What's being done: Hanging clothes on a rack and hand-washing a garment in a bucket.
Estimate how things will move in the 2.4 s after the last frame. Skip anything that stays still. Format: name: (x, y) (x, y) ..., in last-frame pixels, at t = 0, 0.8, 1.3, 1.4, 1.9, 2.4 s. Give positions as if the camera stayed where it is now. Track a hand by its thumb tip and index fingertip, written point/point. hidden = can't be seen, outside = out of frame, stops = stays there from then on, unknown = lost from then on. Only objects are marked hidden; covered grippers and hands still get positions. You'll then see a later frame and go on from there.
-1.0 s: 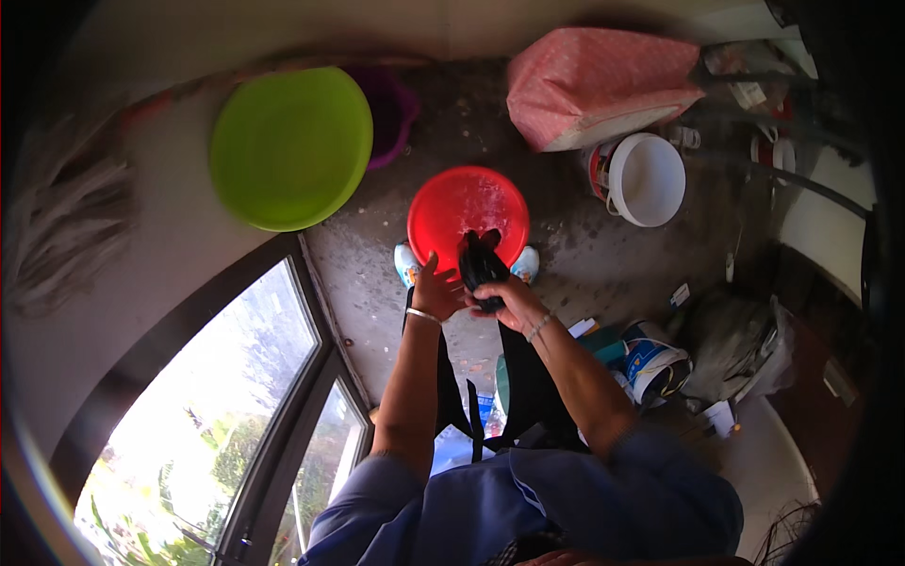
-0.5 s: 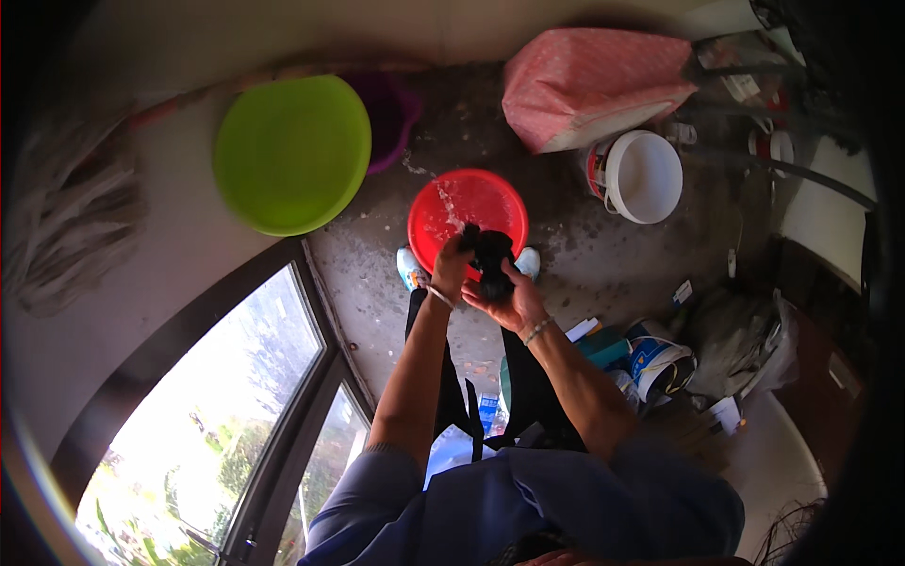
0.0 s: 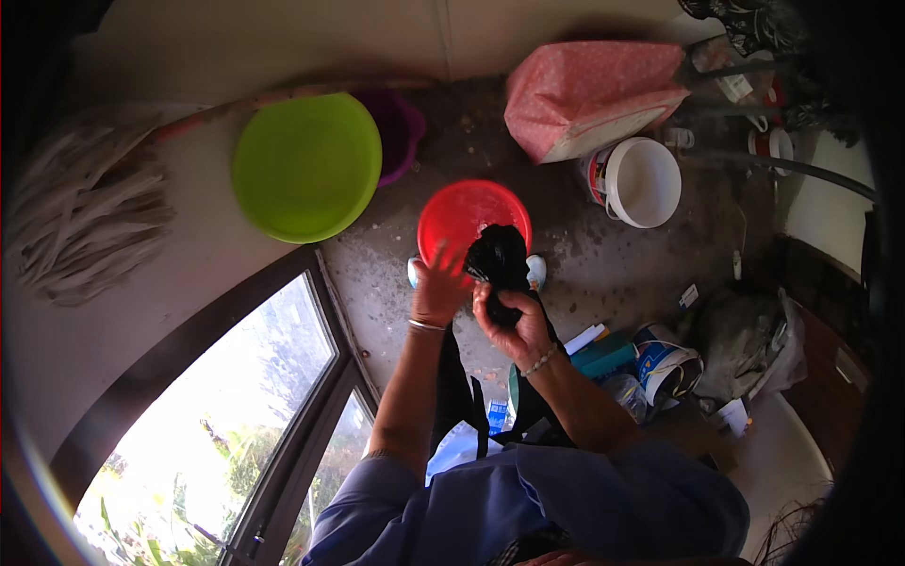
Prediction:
wet black garment: (499, 269) (476, 260) (470, 514) (492, 559) (442, 307) (453, 275)
left hand: (420, 267)/(460, 245) (476, 246)/(466, 239) (290, 496)/(382, 541) outside (474, 264)/(471, 257) (456, 214)/(457, 218)
right hand: (504, 297)/(482, 281) (463, 289)/(476, 274) (479, 523)/(430, 541) outside (406, 332)/(429, 301) (433, 309)/(461, 285)

